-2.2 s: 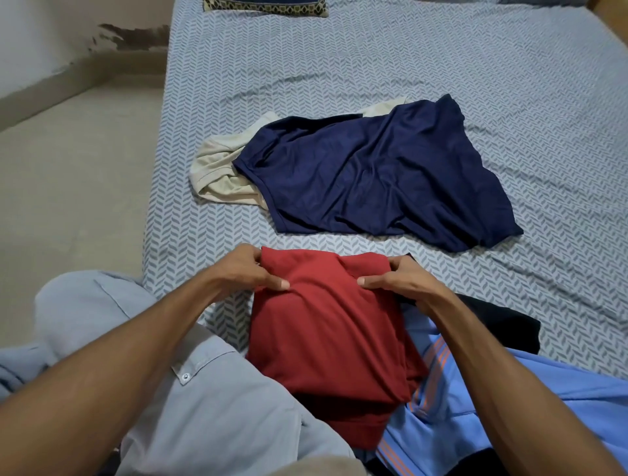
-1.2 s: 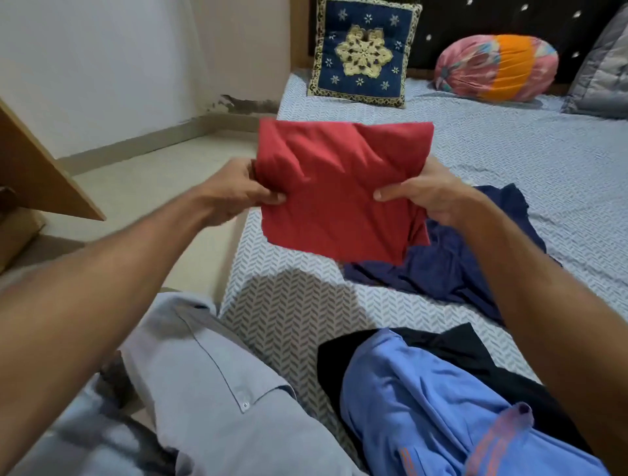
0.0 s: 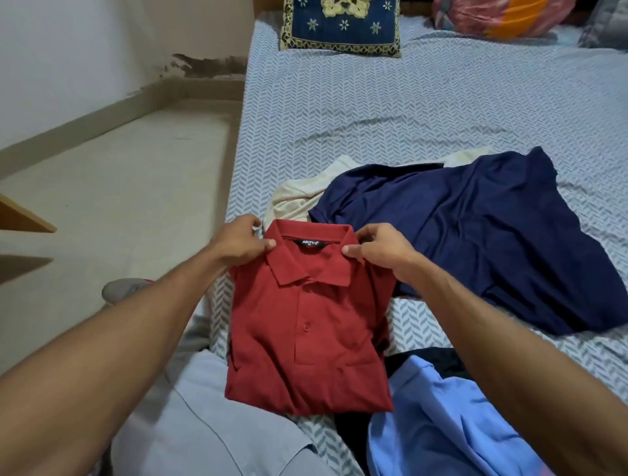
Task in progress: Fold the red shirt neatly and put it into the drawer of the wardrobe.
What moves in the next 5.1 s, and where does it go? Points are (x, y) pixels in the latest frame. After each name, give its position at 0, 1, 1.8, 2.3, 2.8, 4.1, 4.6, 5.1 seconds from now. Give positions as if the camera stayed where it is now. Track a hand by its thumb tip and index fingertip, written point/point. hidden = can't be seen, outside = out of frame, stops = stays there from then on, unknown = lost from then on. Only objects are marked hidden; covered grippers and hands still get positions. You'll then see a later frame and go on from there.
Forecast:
red polo shirt: (309, 319) (308, 326) (10, 289) outside outside hidden hidden hidden
left hand: (275, 242)/(264, 231) (269, 306)/(265, 278) outside outside outside unknown
right hand: (337, 249)/(350, 245) (344, 303)/(348, 287) (117, 199)/(122, 167) outside outside unknown

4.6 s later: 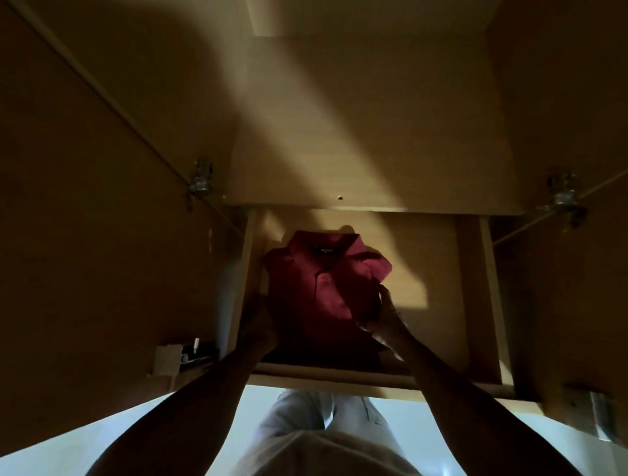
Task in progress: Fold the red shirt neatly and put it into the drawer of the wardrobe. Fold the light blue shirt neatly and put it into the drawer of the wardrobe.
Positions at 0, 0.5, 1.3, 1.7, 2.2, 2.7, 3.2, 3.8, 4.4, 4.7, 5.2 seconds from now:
red polo shirt: (324, 297) (309, 298) (300, 301) (300, 301) hidden hidden hidden hidden hidden hidden hidden
left hand: (274, 321)/(259, 298) (263, 328)/(264, 315) (316, 306)/(322, 308) (368, 438)/(377, 451) outside outside outside outside outside outside outside
right hand: (356, 328)/(374, 287) (345, 324)/(358, 289) (385, 331)/(384, 314) outside outside outside outside outside outside outside outside

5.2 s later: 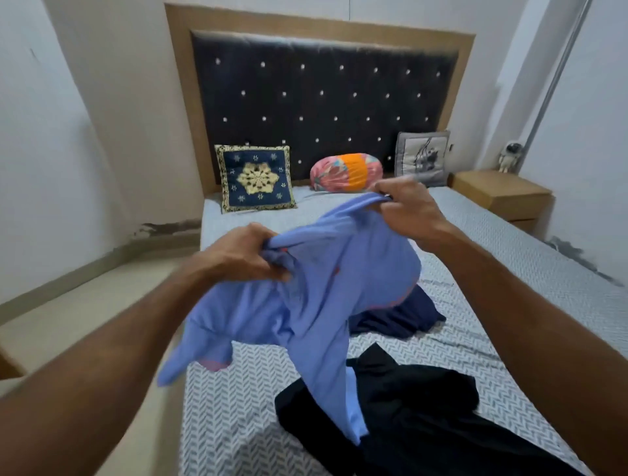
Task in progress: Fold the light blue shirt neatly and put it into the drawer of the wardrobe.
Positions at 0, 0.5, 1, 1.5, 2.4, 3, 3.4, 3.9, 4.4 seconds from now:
light blue polo shirt: (309, 290) (355, 281) (329, 331) (342, 233) (321, 353) (317, 401) (318, 397) (322, 415) (326, 407)
left hand: (287, 275)/(282, 265) (262, 205)/(256, 208) (245, 276)/(246, 270) (272, 157)/(281, 146) (246, 423)/(252, 427) outside outside outside (223, 466)/(218, 452)
right hand: (375, 207)/(370, 211) (405, 163)/(408, 185) (423, 282)/(443, 284) (414, 171)/(406, 163) (444, 437)/(417, 417) outside/(410, 475) outside outside outside

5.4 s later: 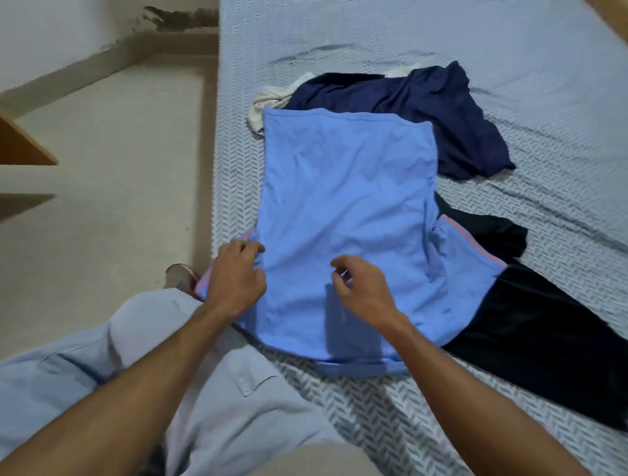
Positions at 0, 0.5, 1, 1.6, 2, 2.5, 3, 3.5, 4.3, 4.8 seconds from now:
light blue polo shirt: (348, 240) (345, 237) (354, 239) (356, 244) (334, 246) (333, 244) (337, 239) (327, 234) (325, 238) (328, 244)
left hand: (254, 274)/(258, 256) (440, 335)/(420, 325) (424, 348)/(437, 324) (392, 261)/(393, 274) (353, 290)/(334, 290) (311, 304)/(310, 314) (346, 251)/(341, 241) (336, 264)/(328, 268) (325, 280)/(317, 285) (302, 297)/(302, 294)
right hand: (336, 276)/(332, 266) (476, 273)/(487, 283) (506, 291)/(513, 300) (471, 261)/(471, 276) (355, 333)/(344, 308) (422, 349)/(409, 327) (388, 212)/(384, 214) (363, 139)/(366, 132) (337, 177)/(342, 157) (398, 350)/(380, 314)

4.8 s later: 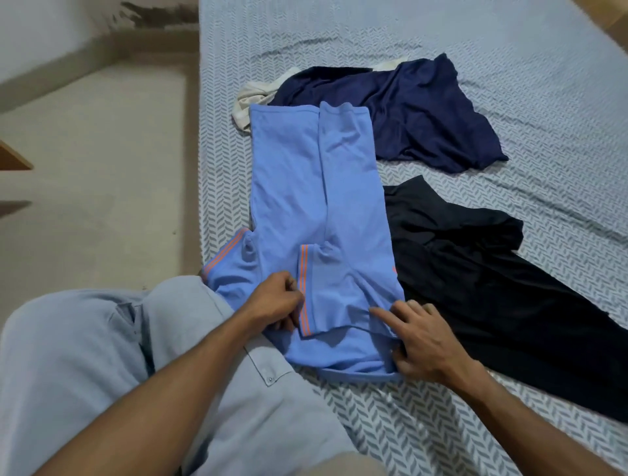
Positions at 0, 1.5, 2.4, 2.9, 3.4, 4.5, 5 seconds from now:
light blue polo shirt: (322, 243) (335, 246) (339, 244) (338, 237) (336, 222) (342, 243) (345, 249)
left hand: (296, 299)/(296, 296) (298, 330)/(297, 300) (301, 282)/(296, 282) (272, 128)/(274, 114) (281, 100)/(283, 98) (307, 225)/(298, 199) (309, 337)/(284, 328)
right hand: (398, 351)/(378, 314) (352, 289)/(358, 285) (339, 227)/(340, 223) (303, 213)/(316, 213) (310, 206)/(321, 209) (335, 214)/(343, 220) (355, 297)/(377, 278)

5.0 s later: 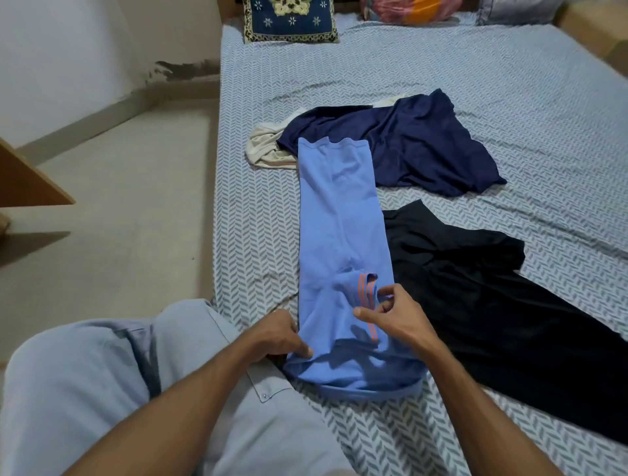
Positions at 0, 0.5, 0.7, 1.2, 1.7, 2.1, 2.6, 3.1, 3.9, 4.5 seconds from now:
light blue polo shirt: (345, 270) (345, 270) (346, 271) (345, 270) (344, 267) (344, 244) (348, 242) (348, 234) (346, 279) (352, 298)
left hand: (310, 355)/(286, 345) (288, 368)/(280, 343) (302, 336)/(291, 314) (331, 350)/(360, 324) (299, 210)/(300, 202) (310, 154)/(297, 150) (319, 151)/(313, 153) (314, 144)/(311, 139) (322, 193)/(316, 191) (301, 238)/(294, 232)
right hand: (353, 315)/(376, 298) (410, 359)/(397, 333) (385, 322)/(389, 307) (354, 266)/(355, 264) (367, 194)/(369, 189) (359, 153)/(370, 155) (370, 151)/(373, 157) (383, 154)/(384, 149) (378, 205)/(387, 206) (413, 233)/(412, 225)

